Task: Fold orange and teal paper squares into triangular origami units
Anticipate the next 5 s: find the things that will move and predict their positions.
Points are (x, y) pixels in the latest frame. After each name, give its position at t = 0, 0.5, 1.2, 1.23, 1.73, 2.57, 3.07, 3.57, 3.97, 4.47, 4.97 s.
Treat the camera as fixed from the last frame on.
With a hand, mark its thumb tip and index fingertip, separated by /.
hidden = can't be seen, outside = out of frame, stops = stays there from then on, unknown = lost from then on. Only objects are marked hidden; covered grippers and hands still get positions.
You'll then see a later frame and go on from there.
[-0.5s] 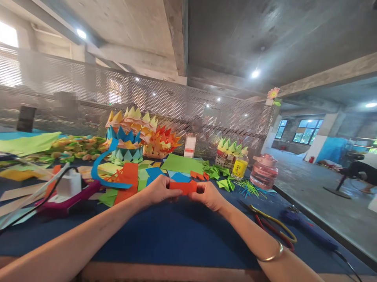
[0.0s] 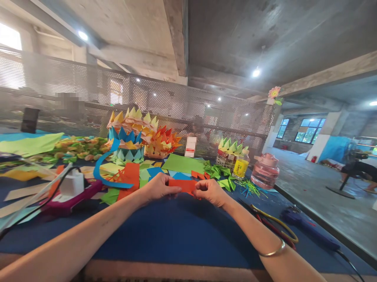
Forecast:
orange paper square: (183, 186) (184, 187) (187, 189) (187, 189) (187, 190) (186, 187) (186, 188) (186, 191) (185, 192) (184, 194) (180, 197)
right hand: (190, 192)/(189, 192) (186, 195)/(185, 194) (185, 195)/(188, 199) (185, 195)/(188, 199) (188, 196)/(189, 198) (190, 190)/(192, 192) (191, 189)/(191, 188) (191, 187)/(193, 188) (191, 189)/(192, 189) (189, 189)/(189, 190) (186, 202)/(183, 202)

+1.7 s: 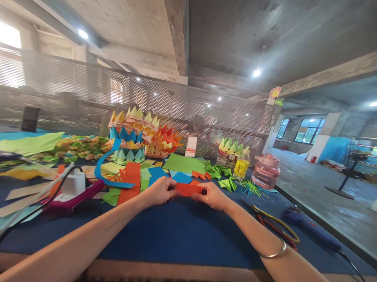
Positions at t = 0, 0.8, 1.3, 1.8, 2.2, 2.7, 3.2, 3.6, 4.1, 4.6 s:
orange paper square: (188, 190) (187, 187) (187, 188) (187, 191) (187, 192) (185, 194) (181, 197) (185, 205) stops
left hand: (183, 192)/(177, 196) (181, 189)/(176, 192) (181, 182)/(181, 183) (182, 185)/(179, 188) (183, 186)/(179, 191) (183, 189)/(181, 191) unknown
right hand: (189, 196)/(191, 198) (191, 190)/(193, 192) (192, 189)/(192, 188) (192, 187)/(194, 188) (193, 189)/(193, 189) (190, 189)/(190, 190) (188, 202)/(184, 202) (194, 207)/(191, 215) (195, 215)/(194, 216) (190, 213)/(196, 215)

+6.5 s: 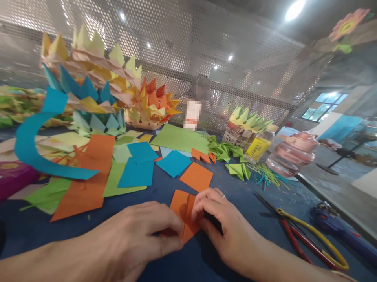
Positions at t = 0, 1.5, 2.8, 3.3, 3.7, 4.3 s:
orange paper square: (185, 215) (181, 231) (175, 228) stops
left hand: (150, 237)/(188, 244) (172, 229)/(179, 237) (148, 273)/(175, 258) (153, 257)/(175, 256) (164, 265)/(181, 263) (163, 258)/(179, 258)
right hand: (203, 217)/(196, 226) (200, 270)/(175, 265) (187, 229)/(194, 237) (185, 227)/(193, 236) (184, 230)/(192, 236) (182, 234)/(193, 231)

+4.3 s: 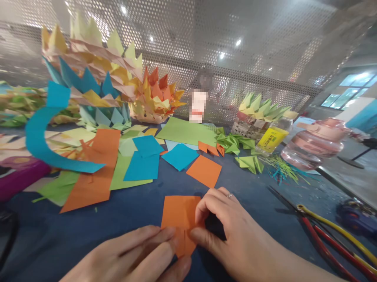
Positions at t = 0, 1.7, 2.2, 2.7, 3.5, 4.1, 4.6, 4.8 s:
right hand: (190, 230)/(202, 228) (195, 238)/(188, 244) (194, 234)/(193, 247) (192, 235)/(195, 247) (211, 238)/(200, 225) (187, 242)/(188, 245) (202, 241)/(185, 240) (212, 200)/(197, 194)

